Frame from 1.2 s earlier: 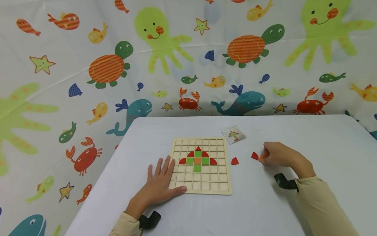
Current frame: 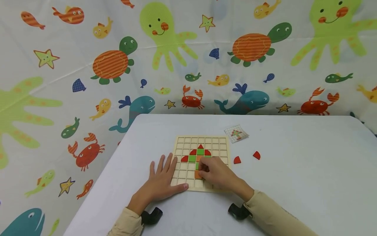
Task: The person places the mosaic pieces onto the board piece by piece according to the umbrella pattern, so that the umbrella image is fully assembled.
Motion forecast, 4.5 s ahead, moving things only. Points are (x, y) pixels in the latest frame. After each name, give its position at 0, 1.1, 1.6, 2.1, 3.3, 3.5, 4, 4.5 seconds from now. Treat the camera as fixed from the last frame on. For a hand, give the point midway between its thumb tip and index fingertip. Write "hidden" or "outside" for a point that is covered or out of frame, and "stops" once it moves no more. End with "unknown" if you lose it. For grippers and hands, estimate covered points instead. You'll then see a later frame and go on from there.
red quarter-circle tile: (257, 155) hidden (256, 155) (256, 154) (254, 149) (247, 151) (231, 150) (208, 165)
right hand: (196, 174) (233, 149) (254, 158) (252, 158) (247, 154) (243, 151) (227, 149) (205, 165)

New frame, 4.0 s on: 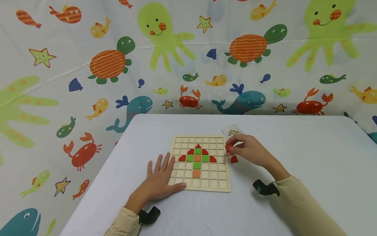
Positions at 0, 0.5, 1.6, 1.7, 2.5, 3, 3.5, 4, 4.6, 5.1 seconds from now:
red quarter-circle tile: (229, 149) (205, 165) (195, 182) stops
red quarter-circle tile: (234, 159) (234, 159) (234, 159) (234, 159) (234, 159) (234, 159) (234, 159) (234, 160) (234, 150) (230, 150)
right hand: (225, 148) (203, 164) (193, 181) (192, 181) (194, 182) (201, 169) (229, 152) (231, 162) (230, 152) (227, 147)

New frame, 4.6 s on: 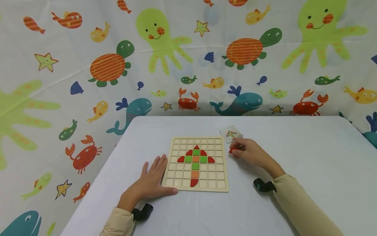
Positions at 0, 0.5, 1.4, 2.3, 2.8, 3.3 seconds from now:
red quarter-circle tile: (232, 150) (228, 150) (206, 160) (185, 179) (183, 182) hidden
right hand: (228, 152) (225, 148) (202, 158) (182, 179) (182, 183) (178, 189)

